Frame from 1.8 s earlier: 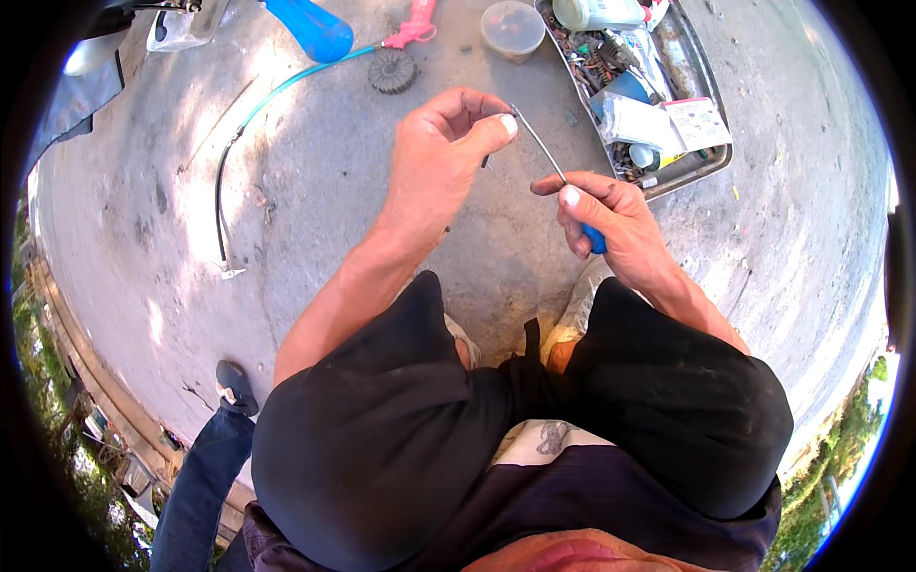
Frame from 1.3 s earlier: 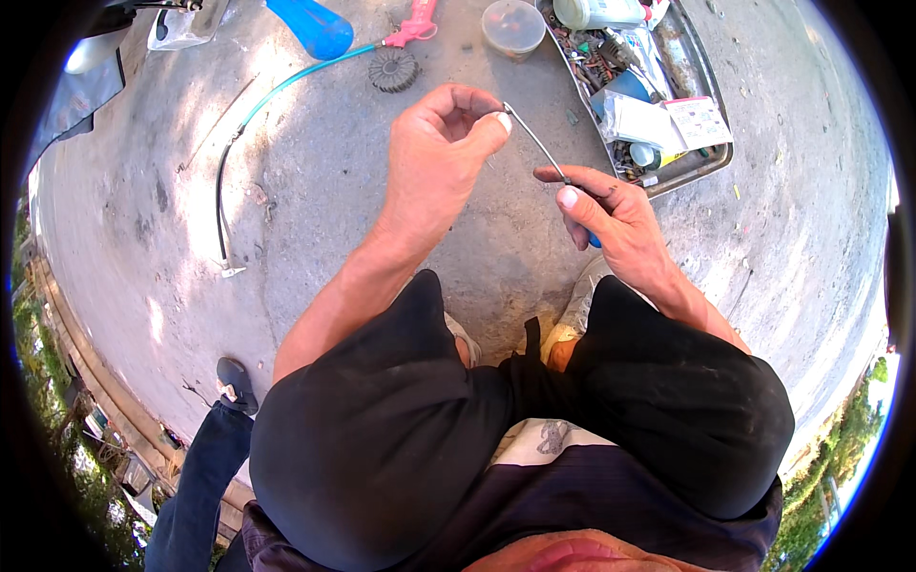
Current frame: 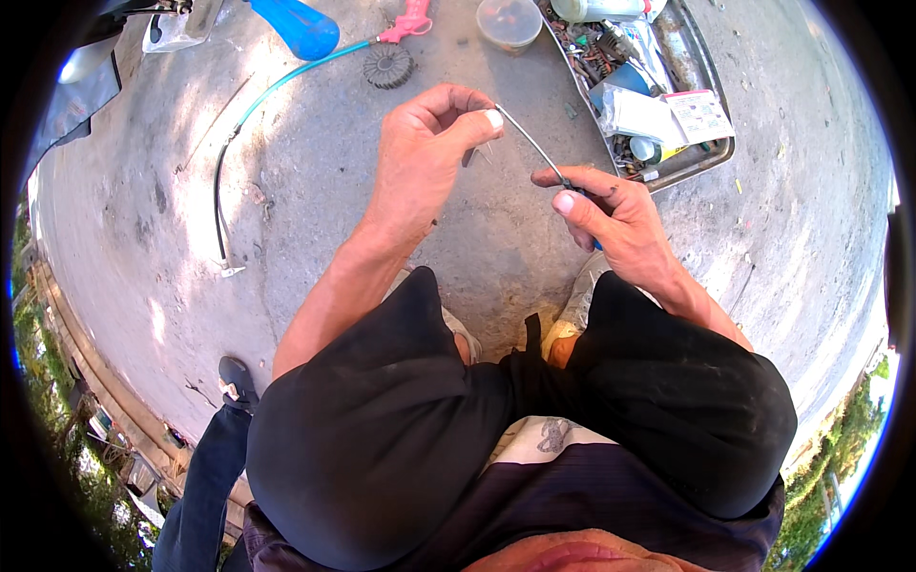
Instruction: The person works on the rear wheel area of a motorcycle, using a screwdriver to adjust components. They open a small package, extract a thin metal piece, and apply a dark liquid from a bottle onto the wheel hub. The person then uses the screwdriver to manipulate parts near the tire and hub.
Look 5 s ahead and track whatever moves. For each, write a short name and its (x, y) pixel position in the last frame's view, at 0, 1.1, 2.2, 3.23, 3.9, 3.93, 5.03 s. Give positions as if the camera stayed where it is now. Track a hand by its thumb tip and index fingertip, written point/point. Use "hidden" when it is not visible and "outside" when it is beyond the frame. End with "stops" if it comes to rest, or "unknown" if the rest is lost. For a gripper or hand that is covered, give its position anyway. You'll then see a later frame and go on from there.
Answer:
blue-handled tire plug insertion needle: (564, 180) (567, 184) (571, 209) (588, 233) (591, 245) (591, 246) (590, 237)
black rubber tire plug strip: (469, 153) (491, 158) hidden (582, 199) stops
left hand: (490, 121)/(494, 114) (506, 128)/(506, 119) (551, 177)/(549, 174) (575, 198)/(573, 193) (573, 204)/(570, 199) stops
right hand: (558, 201)/(538, 186) (556, 205)/(549, 167) (565, 219)/(564, 205) (589, 209)/(588, 197) (586, 208)/(593, 199) (586, 208)/(592, 199) (583, 210)/(583, 206)

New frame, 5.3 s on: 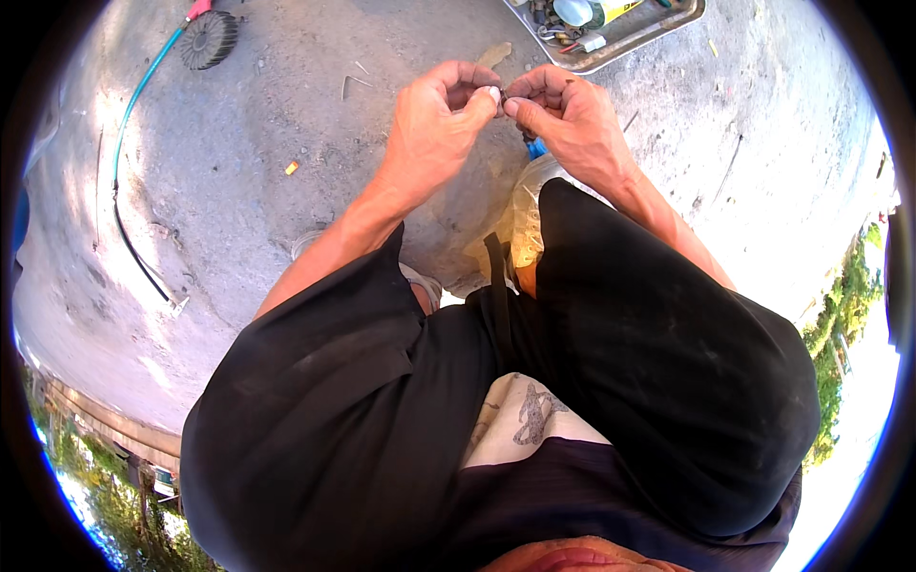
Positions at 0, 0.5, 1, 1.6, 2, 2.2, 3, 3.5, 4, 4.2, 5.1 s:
blue-handled tire plug insertion needle: (530, 137) (530, 136) (533, 138) (533, 142) (531, 135) (533, 134) (532, 136) (533, 138) (541, 139) (535, 135) (570, 49)
black rubber tire plug strip: (502, 96) (504, 96) (513, 91) (513, 90) (519, 91) (520, 94) (525, 91) (541, 93) (558, 108) (550, 83) outside
left hand: (491, 94)/(492, 88) (498, 95)/(495, 90) (507, 93)/(503, 87) (507, 95)/(502, 84) (539, 108)/(517, 77) (541, 108)/(518, 77) (536, 113)/(513, 77) (539, 115)/(519, 79) (546, 114)/(525, 79) (541, 112)/(520, 79) (411, 10)/outside
right hand: (509, 104)/(512, 99) (511, 105)/(513, 100) (519, 97)/(516, 91) (517, 97)/(531, 85) (551, 92)/(566, 81) (558, 109)/(567, 103) (572, 97)/(584, 84) (614, 113)/(624, 104) (619, 143)/(629, 139) (610, 94)/(622, 89) (562, 76)/(566, 40)

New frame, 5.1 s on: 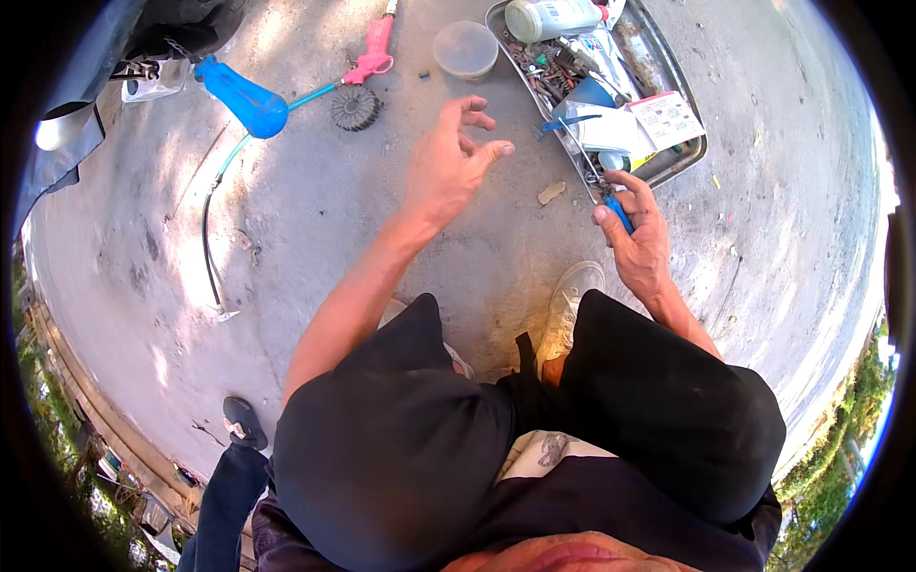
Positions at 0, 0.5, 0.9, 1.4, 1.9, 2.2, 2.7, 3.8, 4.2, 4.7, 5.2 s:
blue-handled tire plug insertion needle: (603, 189) (656, 103) (703, 163) (702, 156) (684, 137) (515, 115) (446, 93) (443, 92) (439, 91) (449, 96) (468, 96)
black rubber tire plug strip: (564, 123) (641, 26) (718, 115) (723, 102) (707, 71) (488, 45) (405, 47) (406, 44) (403, 42) (412, 44) (435, 42)
small metal glue can with yellow label: (633, 157) (633, 157) (633, 157) (629, 146) (621, 146) (468, 135) (443, 136) (433, 136) (437, 139) (448, 143) (471, 141)
white cap with applicator brush: (611, 159) (611, 159) (611, 159) (606, 155) (598, 149) (463, 133) (436, 134) (430, 130) (439, 135) (448, 137) (466, 138)
white and blue plastic packet: (601, 129) (601, 129) (608, 123) (605, 92) (613, 99) stops
left hand: (507, 147)/(480, 107) (539, 31)/outside (580, 148)/(592, 126) (602, 179)/(638, 146) (599, 166)/(613, 115) (468, 157)/(462, 107) (443, 145)/(434, 117) (431, 140)/(421, 117) (442, 149)/(428, 125) (440, 152)/(445, 122) (470, 150)/(448, 125)
right hand: (595, 208)/(601, 181) (662, 111)/(655, 100) (697, 168)/(694, 161) (697, 161)/(697, 143) (645, 161)/(651, 137) (492, 190)/(501, 115) (433, 161)/(443, 119) (426, 160)/(433, 117) (423, 160)/(432, 117) (435, 160)/(441, 110) (450, 160)/(455, 108)

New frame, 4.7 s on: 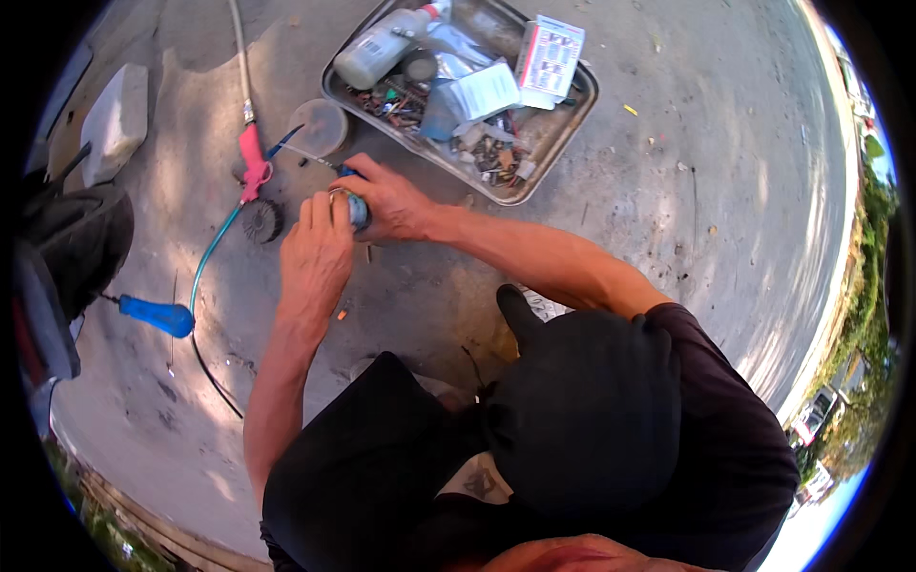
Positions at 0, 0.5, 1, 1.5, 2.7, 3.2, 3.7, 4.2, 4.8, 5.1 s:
blue-handled tire plug insertion needle: (338, 169) (353, 161) (401, 171) (413, 208) (378, 222) (372, 231) (371, 230) (386, 230) (409, 226) (412, 225)
black rubber tire plug strip: (283, 142) (302, 128) (326, 148) (349, 214) (342, 221) (337, 225) (332, 228) (337, 225) (347, 218) (348, 215)
small metal glue can with yellow label: (355, 213) (374, 202) (359, 203) stops
white cap with applicator brush: (351, 210) (364, 206) (330, 232) (323, 238) (317, 226) (313, 225) (316, 230) (314, 232) (307, 231) (302, 237)
left hand: (351, 226)/(341, 200) (374, 213)/(343, 203) (345, 244)/(318, 219) (338, 248)/(308, 223) (330, 239)/(308, 208) (327, 235)/(299, 206) (330, 240)/(302, 212) (327, 242)/(301, 217) (320, 241)/(291, 219) (314, 243)/(287, 223)
right hand: (355, 230)/(336, 187) (367, 224)/(347, 178) (440, 203)/(392, 181) (466, 215)/(408, 204) (406, 224)/(393, 213) (411, 243)/(400, 236) (404, 235)/(405, 232) (428, 244)/(403, 233) (446, 237)/(417, 219) (451, 237)/(420, 221)

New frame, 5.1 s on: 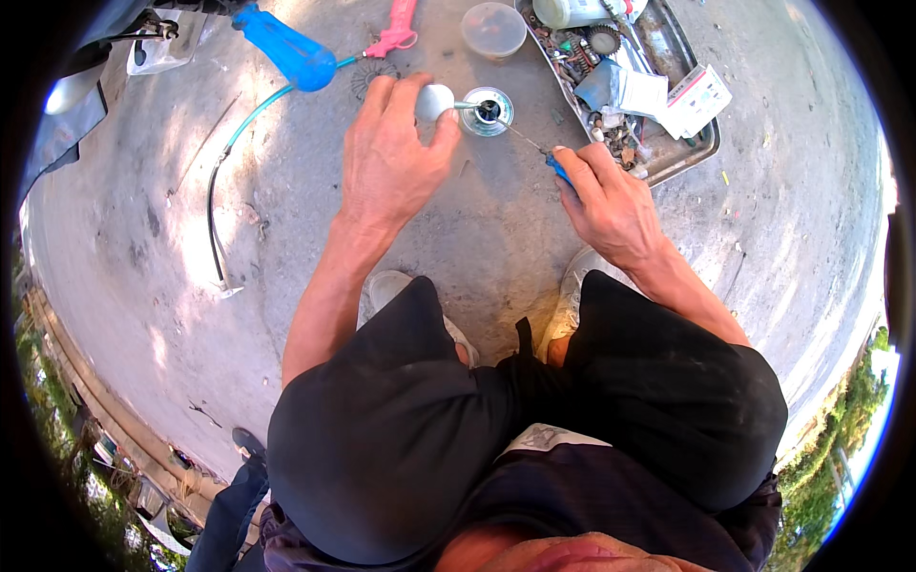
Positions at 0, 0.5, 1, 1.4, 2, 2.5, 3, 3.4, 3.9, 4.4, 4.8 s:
blue-handled tire plug insertion needle: (547, 154) (553, 152) (550, 152) (557, 147) (569, 146) (620, 109) (651, 18) outside outside outside (354, 42)
black rubber tire plug strip: (491, 112) (491, 110) (491, 110) (498, 99) (503, 92) (535, 9) outside hidden hidden outside outside
white cap with applicator brush: (435, 103) (437, 108) (441, 107) (447, 107) (467, 111) (495, 107) (488, 111) stops
blue-handled screwdriver: (282, 44) (282, 44) (282, 44) (282, 44) (282, 44) (282, 44) (290, 66) (281, 53) (313, 21) (388, 74) (452, 173)
left hand: (448, 115)/(431, 81) (448, 120)/(430, 87) (453, 119)/(432, 87) (459, 120)/(436, 86) (473, 128)/(459, 94) (494, 130)/(495, 96) (261, 1)/outside (243, 24)/(273, 15) outside/(292, 0) (350, 63)/(389, 72) (324, 106)/(305, 92)
right hand: (572, 185)/(562, 154) (572, 185)/(566, 150) (576, 183)/(566, 149) (579, 180)/(569, 145) (584, 177)/(580, 142) (634, 127)/(619, 114) (666, 47)/(627, 48) outside outside outside (363, 61)/(370, 42)

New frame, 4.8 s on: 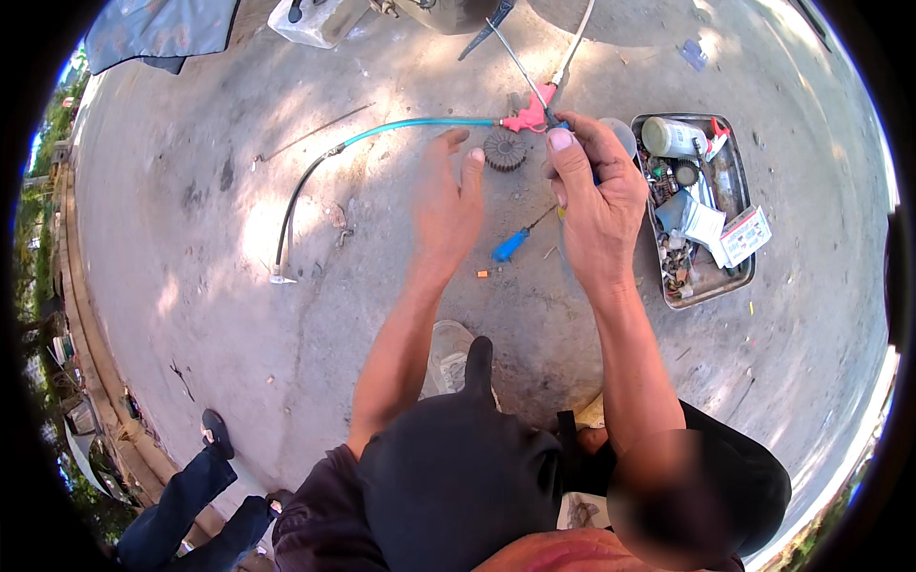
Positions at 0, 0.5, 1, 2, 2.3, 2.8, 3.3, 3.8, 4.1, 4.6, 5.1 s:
blue-handled tire plug insertion needle: (551, 116) (548, 101) (542, 93) (493, 67) (484, 66) (475, 55) (507, 95) (526, 97) (514, 91) (494, 48) (491, 53)
black rubber tire plug strip: (487, 27) (484, 21) (476, 17) (472, 31) (471, 27) (460, 20) (466, 23) (472, 26) (477, 29) (472, 18) (482, 2)
left hand: (478, 153)/(459, 132) (424, 86)/(414, 71) outside (406, 29)/outside outside outside outside outside outside outside (515, 133)/(470, 87)
right hand: (559, 134)/(556, 121) (552, 114)/(548, 104) (553, 110)/(542, 98) (497, 110)/(497, 73) (485, 112)/(491, 68) (483, 101)/(488, 60) (509, 108)/(509, 76) (525, 112)/(522, 82) (514, 109)/(507, 79) (500, 106)/(495, 61) (470, 100)/(487, 44)

